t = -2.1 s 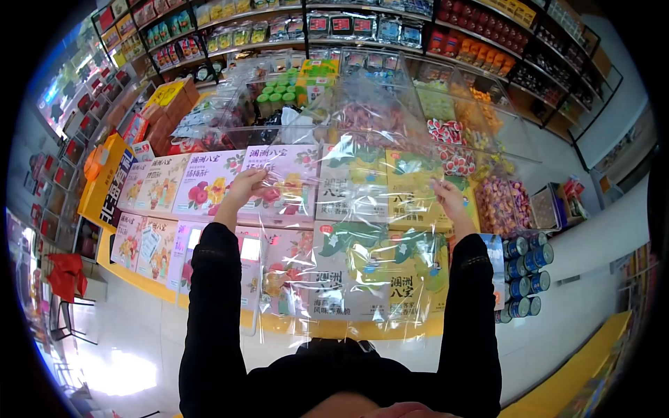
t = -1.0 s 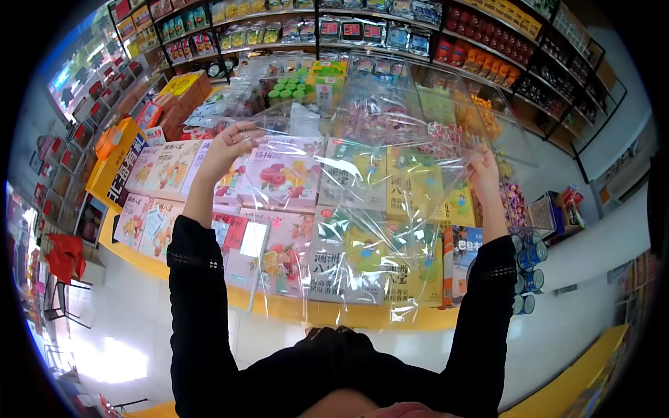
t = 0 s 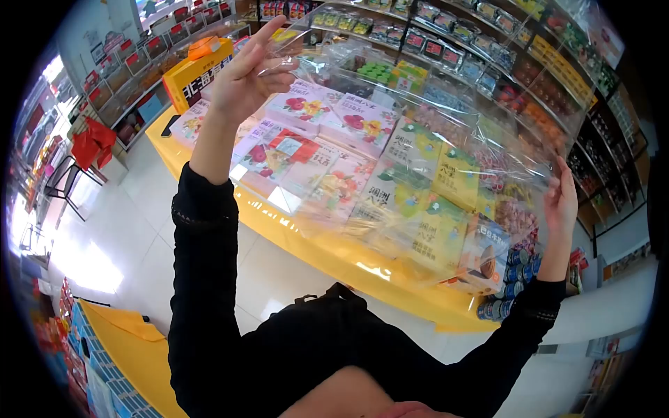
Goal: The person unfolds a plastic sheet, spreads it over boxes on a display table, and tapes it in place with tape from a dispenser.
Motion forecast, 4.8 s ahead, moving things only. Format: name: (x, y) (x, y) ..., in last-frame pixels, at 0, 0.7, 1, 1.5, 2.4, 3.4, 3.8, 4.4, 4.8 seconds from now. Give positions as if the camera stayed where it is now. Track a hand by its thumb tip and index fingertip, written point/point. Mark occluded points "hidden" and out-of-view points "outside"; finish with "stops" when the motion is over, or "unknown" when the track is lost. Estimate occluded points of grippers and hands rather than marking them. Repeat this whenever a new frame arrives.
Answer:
clear plastic sheet: (408, 146) (363, 214) (383, 249) (381, 270) (389, 275) (412, 304) (478, 387) (499, 386) (462, 142)
left hand: (252, 48)/(283, 25) (103, 167)/(133, 148) (168, 182)/(199, 179) (176, 203)/(199, 189) (181, 231)/(201, 220) (299, 246)/(306, 246) (404, 294)/(405, 282) (368, 290)/(379, 279) (280, 232)/(288, 228)
right hand: (568, 170)/(558, 158) (569, 333)/(563, 315) (563, 359)/(559, 331) (517, 377)/(532, 358) (531, 372)/(524, 370) (508, 409)/(510, 401) outside (598, 325)/(600, 306) (374, 105)/(381, 106)

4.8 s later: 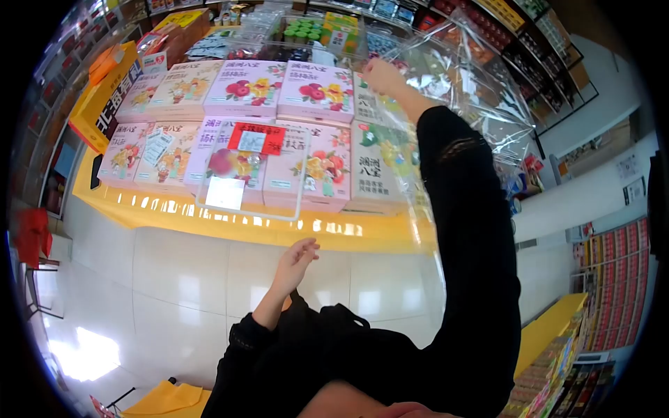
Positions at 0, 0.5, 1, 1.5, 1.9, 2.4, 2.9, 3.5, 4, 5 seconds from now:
clear plastic sheet: (439, 94) (386, 154) (401, 194) (401, 194) (400, 218) (368, 205) (377, 179) (385, 177) (383, 184) (381, 182)
left hand: (312, 250)/(313, 240) (303, 257)/(302, 248) (366, 262)/(349, 252) (359, 267)/(352, 258) (339, 272)/(338, 264) (308, 283)/(302, 277) (374, 223)/(374, 226) (394, 207)/(396, 214) (383, 206)/(384, 210) (386, 214)/(385, 220)
right hand: (365, 76)/(369, 76) (334, 187)/(329, 175) (450, 284)/(451, 282) (463, 235)/(463, 231) (462, 259)/(456, 258) (413, 284)/(416, 279) (423, 222)/(407, 221) (412, 215)/(401, 214) (415, 222)/(406, 220) (417, 219)/(406, 226)

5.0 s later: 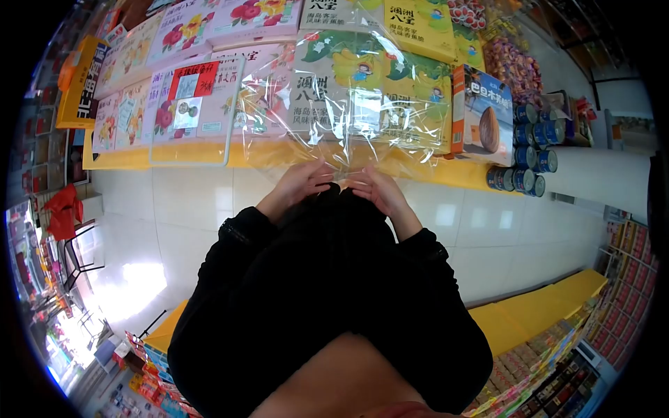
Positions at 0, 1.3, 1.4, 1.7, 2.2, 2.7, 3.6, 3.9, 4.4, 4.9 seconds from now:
left hand: (318, 156)/(325, 162) (337, 171)/(338, 182) (338, 171)/(339, 180) (340, 174)/(343, 179) (333, 169)/(338, 173) (312, 155)/(317, 144) (301, 138)/(299, 121) (275, 121)/(280, 112) (256, 91)/(258, 79) (312, 137)/(328, 135)
right hand: (370, 163)/(357, 170) (343, 171)/(332, 176) (340, 170)/(328, 174) (340, 178)/(331, 179) (355, 180)/(348, 174) (368, 170)/(366, 152) (357, 177)/(354, 158) (397, 144)/(387, 137) (442, 96)/(439, 92) (411, 99)/(409, 97)

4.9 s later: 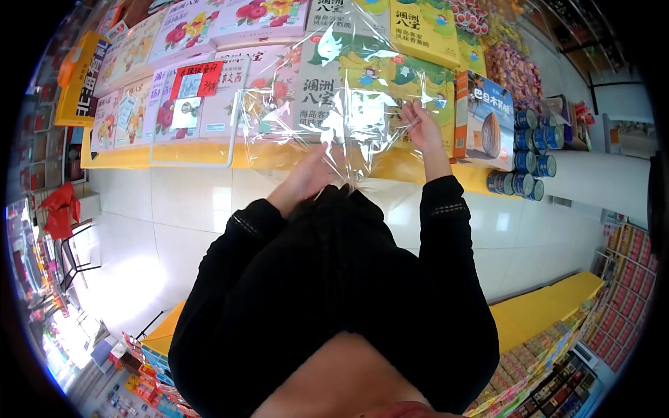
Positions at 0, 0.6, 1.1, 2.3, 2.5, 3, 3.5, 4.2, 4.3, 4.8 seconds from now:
clear plastic sheet: (343, 107) (348, 111) (345, 109) (344, 104) (344, 102) (334, 97) (332, 87) (326, 91) (325, 89) (331, 96)
left hand: (320, 140)/(335, 139) (347, 168)/(356, 166) (353, 178)/(359, 175) (233, 91)/(245, 85) (248, 97)/(249, 83) (241, 104)/(244, 90) (236, 85)/(243, 80) (229, 85)/(232, 81) (231, 84)/(233, 80) (234, 88)/(235, 84)
right hand: (417, 104)/(414, 102) (424, 100)/(419, 98) (435, 104)/(427, 100) (443, 103)/(440, 103) (435, 85)/(444, 78) outside/(350, 1) (368, 0)/(363, 5) (401, 35)/(397, 38) (404, 42)/(399, 46) (408, 61)/(404, 64)

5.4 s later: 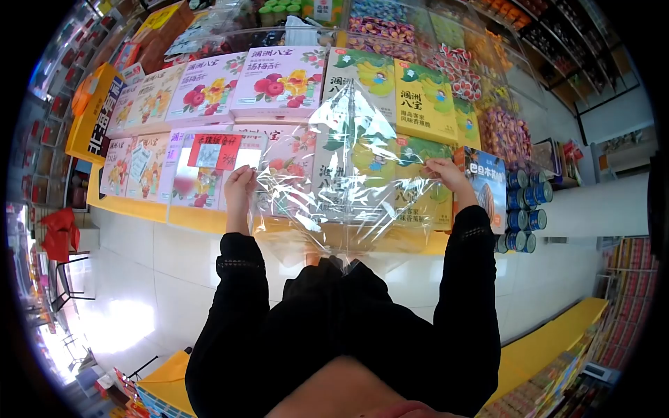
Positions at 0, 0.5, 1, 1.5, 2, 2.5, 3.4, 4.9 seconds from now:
clear plastic sheet: (345, 180) (345, 187) (352, 190) (358, 190) (361, 175) (355, 168) (350, 164) (431, 237)
left hand: (249, 170)/(248, 167) (247, 171)/(246, 165) (255, 175)/(257, 157) (266, 180)/(272, 174) (258, 132)/(264, 130) (279, 106)/(276, 102) (305, 112)/(291, 93) (444, 363)/(448, 352)
right hand: (428, 165)/(423, 164) (436, 182)/(432, 179) (447, 179)/(441, 175) (451, 176)/(444, 178) (463, 154)/(460, 156) (443, 136)/(442, 138) (403, 133)/(411, 116) (466, 367)/(468, 364)

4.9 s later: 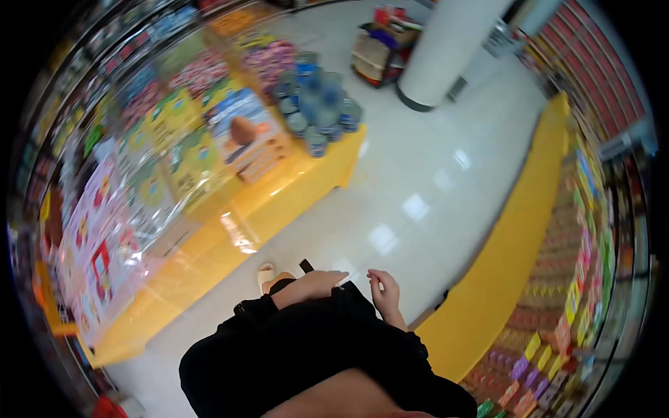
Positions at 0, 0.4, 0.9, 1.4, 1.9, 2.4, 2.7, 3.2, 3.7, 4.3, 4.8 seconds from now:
red tape dispenser: hidden hidden (515, 35) (515, 35) (515, 35) (515, 35) (515, 35) (515, 35) (513, 33) (525, 39) (546, 70)
left hand: (337, 290)/(339, 275) (429, 227)/(432, 223) (523, 155)/(524, 153) (477, 128)/(474, 130) (493, 98)/(492, 99) (520, 87)/(517, 88) (528, 69)/(527, 70) (528, 45)/(527, 45) (521, 40)/(520, 40) (535, 50)/(533, 50) (548, 68)/(545, 70)
right hand: (373, 275)/(371, 271) (452, 238)/(451, 234) (498, 251)/(494, 252) (541, 169)/(539, 169) (535, 133)/(534, 133) (542, 119)/(541, 119) (538, 78)/(537, 79) (530, 51)/(528, 51) (515, 37)/(516, 34) (528, 40)/(526, 39) (543, 66)/(542, 67)

